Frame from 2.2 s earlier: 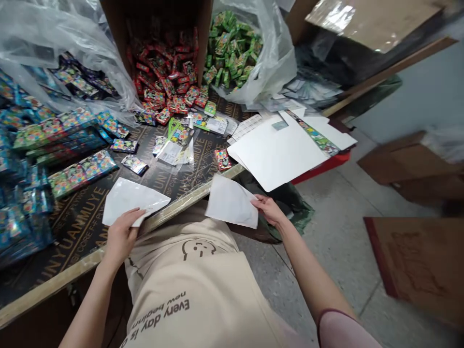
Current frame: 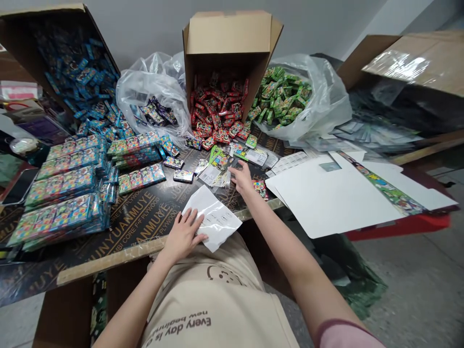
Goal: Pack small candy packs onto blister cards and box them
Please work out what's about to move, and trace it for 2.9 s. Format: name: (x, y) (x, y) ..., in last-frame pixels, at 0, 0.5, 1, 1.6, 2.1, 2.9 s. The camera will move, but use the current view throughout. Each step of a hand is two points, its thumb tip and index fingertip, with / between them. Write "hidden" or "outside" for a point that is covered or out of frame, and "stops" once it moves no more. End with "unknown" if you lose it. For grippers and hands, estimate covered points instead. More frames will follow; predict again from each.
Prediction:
white glossy backing sheet: (213, 217) (217, 210) (232, 187) stops
dark green mug: (30, 155) (30, 155) (30, 155) (30, 155) (38, 152) (83, 211)
domed mug lid with pastel beads: (24, 145) (24, 145) (24, 145) (24, 145) (23, 143) (55, 192)
bunch of green and black printed sleeves: (217, 166) (210, 152) (224, 163) stops
left hand: (205, 235)/(204, 216) (211, 224)/(209, 208) (210, 213)/(211, 204) outside/(6, 186) (37, 150)/(43, 153) (71, 208)/(60, 224)
right hand: (226, 167)/(235, 159) (215, 145)/(224, 134) (234, 161)/(245, 149) (140, 219)/(132, 211) (140, 218)/(132, 207) (86, 210)/(91, 152)

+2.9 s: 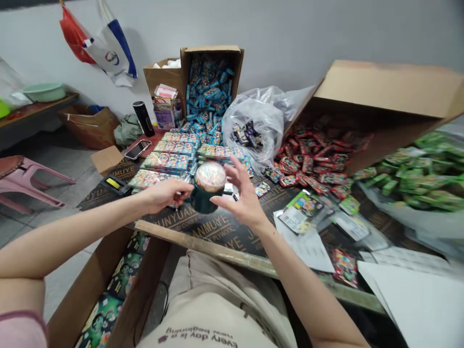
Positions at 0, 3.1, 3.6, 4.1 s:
dark green mug: (205, 195) hidden (251, 244) (188, 185)
domed mug lid with pastel beads: (210, 176) hidden (260, 230) (197, 178)

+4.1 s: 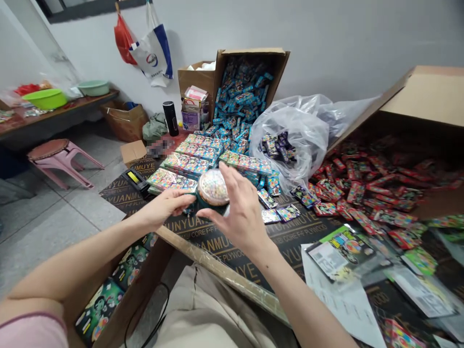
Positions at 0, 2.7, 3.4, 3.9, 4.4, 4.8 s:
dark green mug: (205, 199) (180, 134) stops
domed mug lid with pastel beads: (215, 187) (181, 127) stops
filled candy multipack: (231, 194) (231, 194) (243, 191) (254, 159) (249, 161) (249, 161)
green and black printed sleeve: hidden hidden hidden hidden (379, 265) (285, 271)
bunch of green and black printed sleeves: (341, 255) (341, 255) (341, 255) (353, 253) (362, 263) (362, 263)
right hand: (203, 205)/(223, 164) (238, 219)/(247, 203) (288, 261)/(294, 249) (333, 249)/(379, 252) (407, 288)/(409, 285) (289, 279)/(295, 288)

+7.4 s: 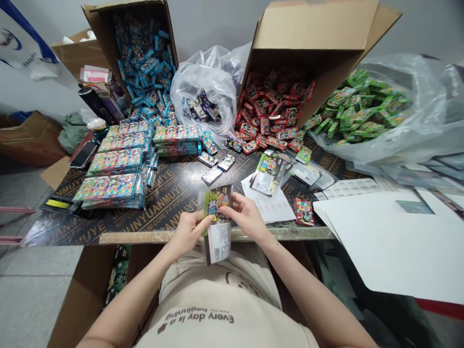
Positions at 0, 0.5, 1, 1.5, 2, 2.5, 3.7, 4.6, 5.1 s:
green and black printed sleeve: (218, 224) (216, 189) (229, 197) (223, 192) (219, 203) (217, 209) (183, 195) (178, 207) (178, 207)
small blue candy pack: (211, 148) (211, 148) (211, 148) (211, 148) (211, 148) (211, 148) (211, 148) (214, 175) (212, 193)
small blue candy pack: hidden hidden hidden hidden hidden hidden (206, 138) (222, 175) (238, 178)
left hand: (215, 216)/(206, 229) (213, 210)/(209, 203) unknown
right hand: (217, 208)/(216, 199) (217, 209)/(219, 202) (224, 189)/(228, 184) (244, 166)/(231, 172) (231, 182)/(231, 177) (229, 190)/(228, 188) (221, 170)/(225, 160) (223, 180)/(210, 164) (216, 199)/(212, 180)

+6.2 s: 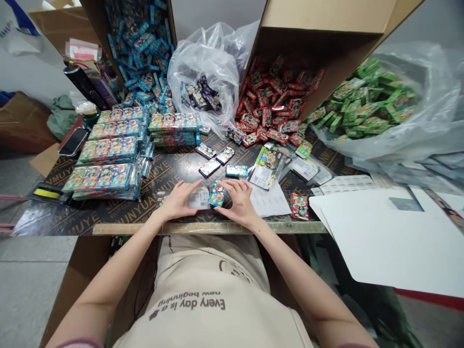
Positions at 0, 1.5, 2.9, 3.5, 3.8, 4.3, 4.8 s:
green and black printed sleeve: (185, 200) (180, 203) (176, 196) (171, 200) (171, 200) (179, 198) (182, 196)
small dark purple candy pack: (210, 168) (210, 168) (210, 168) (204, 195) (204, 191) (208, 197) (214, 197)
left hand: (196, 209)/(202, 181) (193, 218)/(194, 186) (189, 208)/(185, 176) (206, 184)/(204, 189) (202, 186)/(201, 184) (189, 212)/(189, 179) (191, 210)/(190, 174)
right hand: (216, 206)/(218, 184) (217, 212)/(205, 193) (203, 189)/(203, 170) (210, 179)/(205, 177) (205, 202)/(203, 176) (210, 210)/(202, 185) (220, 208)/(209, 179)

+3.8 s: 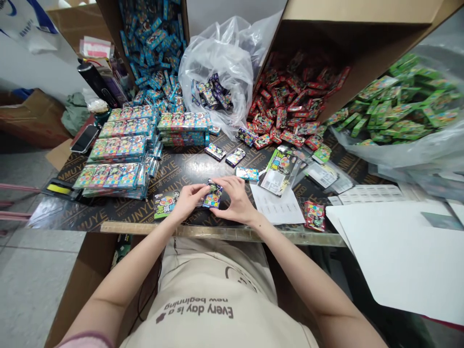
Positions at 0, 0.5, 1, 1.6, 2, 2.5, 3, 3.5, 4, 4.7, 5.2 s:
green and black printed sleeve: (178, 203) (186, 201) (189, 200) (194, 200) (192, 205) (193, 201) (198, 197) (190, 193) stops
small dark purple candy pack: (212, 195) (216, 201) (222, 201) (224, 201) (226, 205) (226, 203) hidden hidden hidden hidden hidden
small red candy pack: hidden hidden hidden hidden hidden hidden hidden (269, 138) (224, 193) (223, 200) (224, 187)
left hand: (211, 190)/(209, 187) (196, 215)/(197, 181) (198, 213)/(198, 176) (199, 216)/(202, 181) (198, 222)/(200, 182) (201, 215)/(199, 174) (204, 209)/(200, 170) (201, 205)/(201, 178) (226, 190)/(226, 197) (221, 194)/(217, 196) (202, 210)/(200, 177)
right hand: (213, 207)/(212, 179) (217, 214)/(209, 188) (228, 213)/(218, 183) (226, 217)/(219, 183) (228, 218)/(224, 183) (225, 219)/(223, 188) (223, 207)/(223, 176) (263, 143)/(262, 139) (231, 182)/(224, 176) (218, 212)/(215, 178) (220, 202)/(224, 174)

